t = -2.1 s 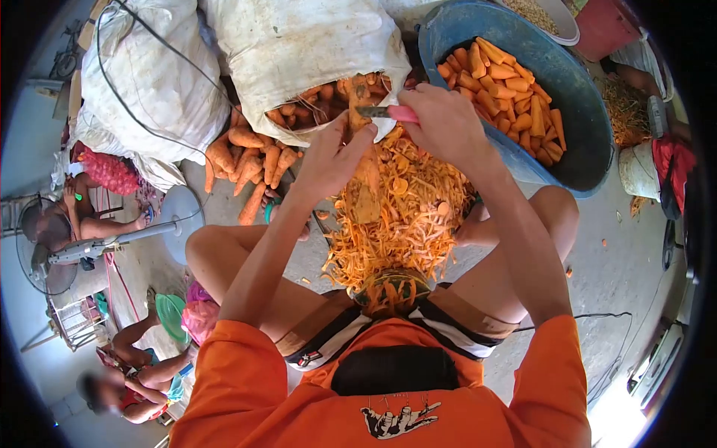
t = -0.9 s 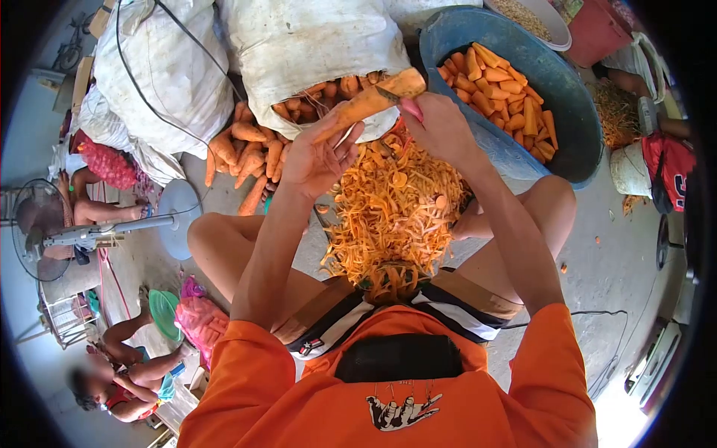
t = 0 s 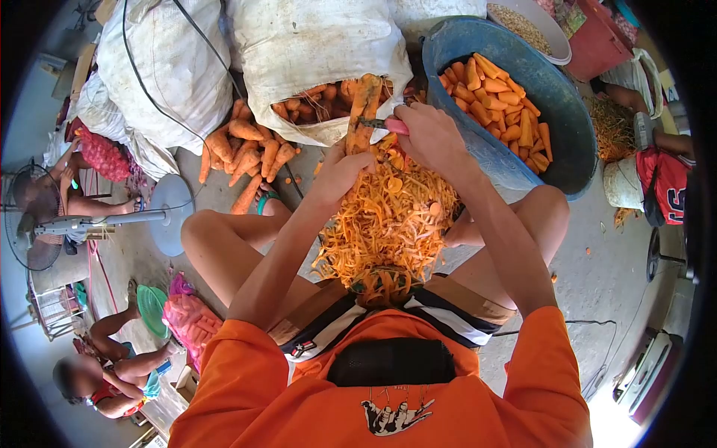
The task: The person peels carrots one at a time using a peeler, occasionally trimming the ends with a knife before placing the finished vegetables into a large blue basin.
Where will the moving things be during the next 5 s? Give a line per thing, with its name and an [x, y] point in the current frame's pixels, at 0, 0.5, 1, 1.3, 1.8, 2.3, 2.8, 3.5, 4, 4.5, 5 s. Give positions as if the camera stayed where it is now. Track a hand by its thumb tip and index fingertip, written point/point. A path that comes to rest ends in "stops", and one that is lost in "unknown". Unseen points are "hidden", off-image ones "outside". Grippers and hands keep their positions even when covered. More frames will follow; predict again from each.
long slender carrot: [361, 121] [355, 128] [353, 133] [370, 150] [345, 137] [377, 155] [349, 137] [370, 155] [354, 146] stops
pink-handled knife: [387, 124] [439, 86] [371, 143] [403, 109] [365, 154] [407, 104] [365, 158] [436, 98] [375, 138] [404, 119] [398, 107]
orange-red Y-peeler: [391, 147] [443, 123] [387, 177] [411, 144] [381, 183] [417, 138] [385, 190] [441, 130] [390, 172] [410, 155] [403, 138]
left hand: [371, 159]/[369, 155] [365, 172]/[364, 160] [365, 161]/[362, 147] [372, 184]/[370, 167] [362, 170]/[359, 154] [368, 197]/[365, 169] [361, 176]/[355, 153] [373, 190]/[362, 164] [351, 150]/[369, 158] [334, 142]/[359, 161] [342, 142]/[357, 166]
right hand: [402, 134]/[403, 122] [442, 98]/[453, 99] [386, 150]/[391, 144] [411, 119]/[421, 123] [374, 160]/[386, 158] [417, 111]/[425, 113] [376, 166]/[386, 164] [441, 112]/[452, 115] [387, 147]/[395, 140] [410, 125]/[421, 126] [410, 115]/[419, 117]

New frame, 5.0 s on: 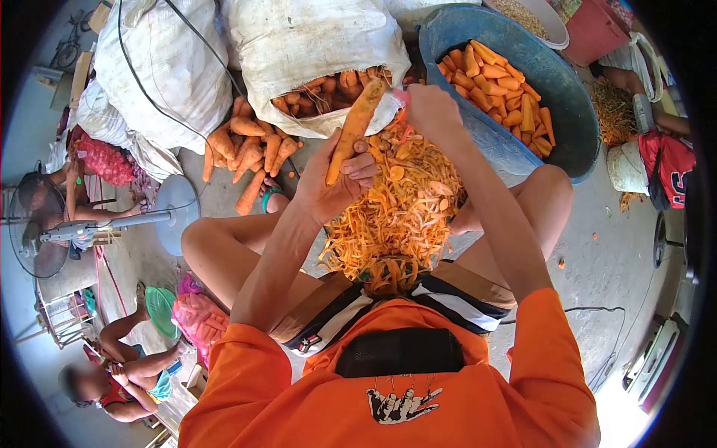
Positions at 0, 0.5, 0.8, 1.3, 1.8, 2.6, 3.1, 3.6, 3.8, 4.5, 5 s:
long slender carrot: [354, 130] [355, 136] [359, 133] [342, 128] [354, 134] [342, 111] [352, 132] [334, 153] [323, 160] [345, 175] [348, 172]
pink-handled knife: [397, 94] [375, 126] [400, 102] [379, 122] [424, 98] [426, 90] [395, 116] [411, 95] [425, 85] [433, 73] [449, 59]
orange-red Y-peeler: [403, 124] [387, 158] [409, 131] [387, 150] [425, 123] [427, 123] [395, 137] [410, 118] [407, 107] [398, 81] [408, 73]
left hand: [341, 129]/[357, 151] [341, 135]/[358, 156] [344, 130]/[359, 153] [329, 127]/[342, 148] [338, 132]/[350, 158] [325, 132]/[325, 136] [359, 134]/[362, 138] [335, 118]/[352, 120] [308, 115]/[337, 111] [348, 126]/[363, 108] [349, 119]/[366, 110]
right hand: [409, 101]/[418, 103] [388, 127]/[395, 126] [412, 107]/[418, 109] [384, 124]/[393, 123] [422, 101]/[434, 108] [425, 98]/[441, 104] [389, 129]/[404, 128] [403, 114]/[417, 112] [390, 103]/[402, 99] [388, 80]/[394, 70] [397, 64]/[403, 56]

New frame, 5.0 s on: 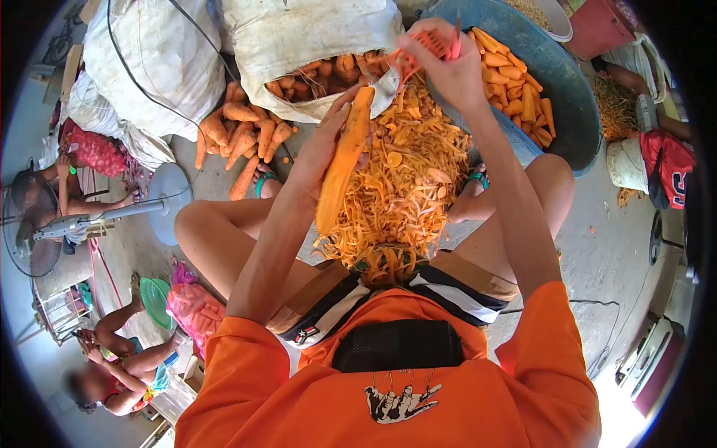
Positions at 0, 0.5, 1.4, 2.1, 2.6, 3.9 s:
long slender carrot: [345, 159] [337, 175] [344, 162] [336, 155] [330, 149] [342, 164]
pink-handled knife: [456, 43] [400, 103] [454, 43] [444, 56] [387, 159] [439, 46]
orange-red Y-peeler: [411, 56] [359, 122] [414, 52] [403, 62] [346, 174] [402, 56]
left hand: [348, 103]/[365, 94] [341, 96]/[352, 84] [351, 104]/[369, 93] [339, 96]/[360, 90] [331, 94]/[342, 84] [346, 100]/[359, 89]
right hand: [399, 46]/[407, 38] [358, 91]/[362, 81] [401, 48]/[404, 41] [388, 57]/[393, 49] [327, 187]/[330, 155] [378, 63]/[382, 54]

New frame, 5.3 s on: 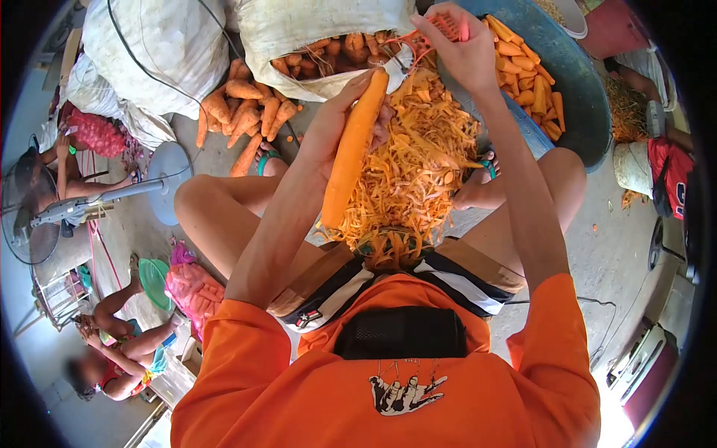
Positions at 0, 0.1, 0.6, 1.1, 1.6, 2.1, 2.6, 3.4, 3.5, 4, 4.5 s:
long slender carrot: [353, 148] [348, 144] [357, 150] [360, 152] [361, 147] [357, 148] [351, 154] [345, 149] [346, 145] [337, 144] [346, 149]
pink-handled knife: [464, 28] [452, 44] [457, 31] [462, 34] [453, 53] [463, 44] [439, 68] [458, 36] [455, 51] [426, 102] [454, 58]
orange-red Y-peeler: [428, 36] [402, 55] [415, 44] [420, 44] [414, 58] [423, 50] [396, 76] [419, 43] [413, 55] [379, 111] [413, 61]
left hand: [362, 78]/[383, 76] [353, 71]/[377, 79] [365, 79]/[378, 72] [370, 84]/[377, 71] [362, 82]/[380, 74] [364, 75]/[379, 71] [365, 78]/[380, 83] [356, 72]/[380, 79] [353, 72]/[375, 78] [356, 63]/[376, 74] [361, 76]/[381, 74]
right hand: [406, 35]/[415, 26] [382, 57]/[391, 44] [405, 34]/[416, 30] [409, 29]/[418, 29] [397, 59]/[406, 42] [404, 43]/[406, 41] [384, 67]/[394, 56] [410, 36]/[418, 28] [396, 51]/[401, 43] [359, 114]/[373, 89] [392, 58]/[403, 51]

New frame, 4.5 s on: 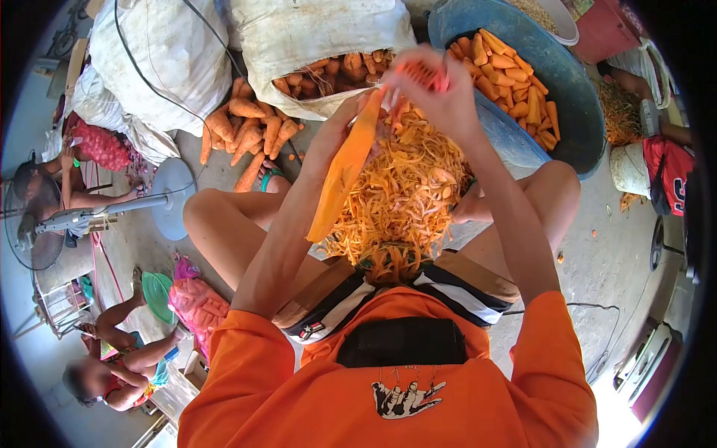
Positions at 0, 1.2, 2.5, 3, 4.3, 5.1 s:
long slender carrot: [345, 168] [317, 64] [381, 168] [508, 57] hidden [518, 68]
pink-handled knife: [444, 78] [549, 56] [520, 55] [567, 43] [516, 39] [396, 105]
orange-red Y-peeler: [406, 83] [507, 65] [490, 76] [534, 68] [499, 63] [403, 134]
short thick carrot: hidden hidden hidden hidden [321, 51] [369, 101]
left hand: [358, 99]/[377, 96] [226, 70]/[330, 51] [384, 160]/[381, 169] [468, 50]/[469, 55] [319, 42]/[319, 54] [388, 122]/[370, 92]
right hand: [386, 81]/[396, 74] [502, 40]/[505, 40] [484, 57]/[489, 59] [530, 39]/[531, 43] [496, 45]/[503, 46] [401, 111]/[407, 100]

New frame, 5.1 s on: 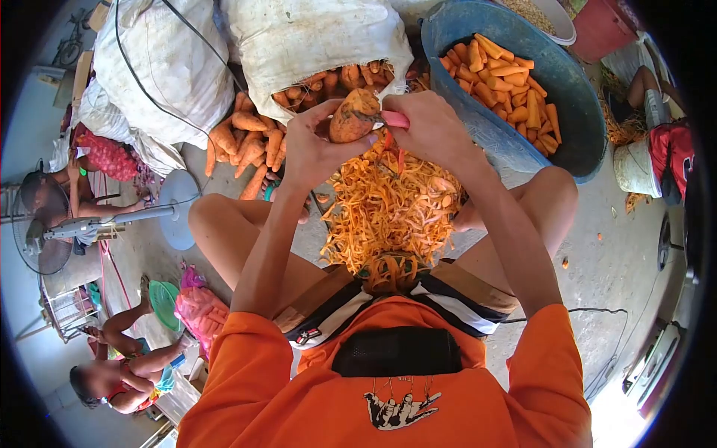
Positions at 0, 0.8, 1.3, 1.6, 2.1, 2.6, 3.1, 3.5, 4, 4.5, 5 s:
pink-handled knife: [383, 118] [447, 73] [454, 66] [454, 64] [452, 45] [456, 63] [464, 46] [473, 43] [450, 88] [462, 49] [453, 70]
orange-red Y-peeler: [391, 146] [400, 97] [402, 88] [394, 91] [402, 76] [392, 88] [407, 72] [416, 67] [388, 104] [411, 66] [388, 94]
short thick carrot: [354, 115] [350, 121] [363, 130] [355, 122] [356, 149] [353, 116] [356, 140] [353, 150] [349, 122] [348, 148] [341, 121]
left hand: [372, 135]/[356, 106] [364, 146]/[353, 98] [367, 163]/[361, 97] [360, 161]/[346, 95] [352, 194]/[360, 110] [356, 153]/[350, 86] [361, 185]/[364, 103] [352, 204]/[363, 106] [361, 160]/[343, 92] [340, 202]/[357, 105] [355, 161]/[340, 91]
right hand: [388, 123]/[393, 111] [384, 95]/[397, 78] [386, 85]/[394, 75] [383, 78]/[390, 70] [390, 63]/[396, 57] [379, 76]/[385, 66] [400, 58]/[403, 54] [406, 54]/[411, 50] [380, 76]/[389, 63] [395, 51]/[402, 43] [377, 80]/[382, 72]

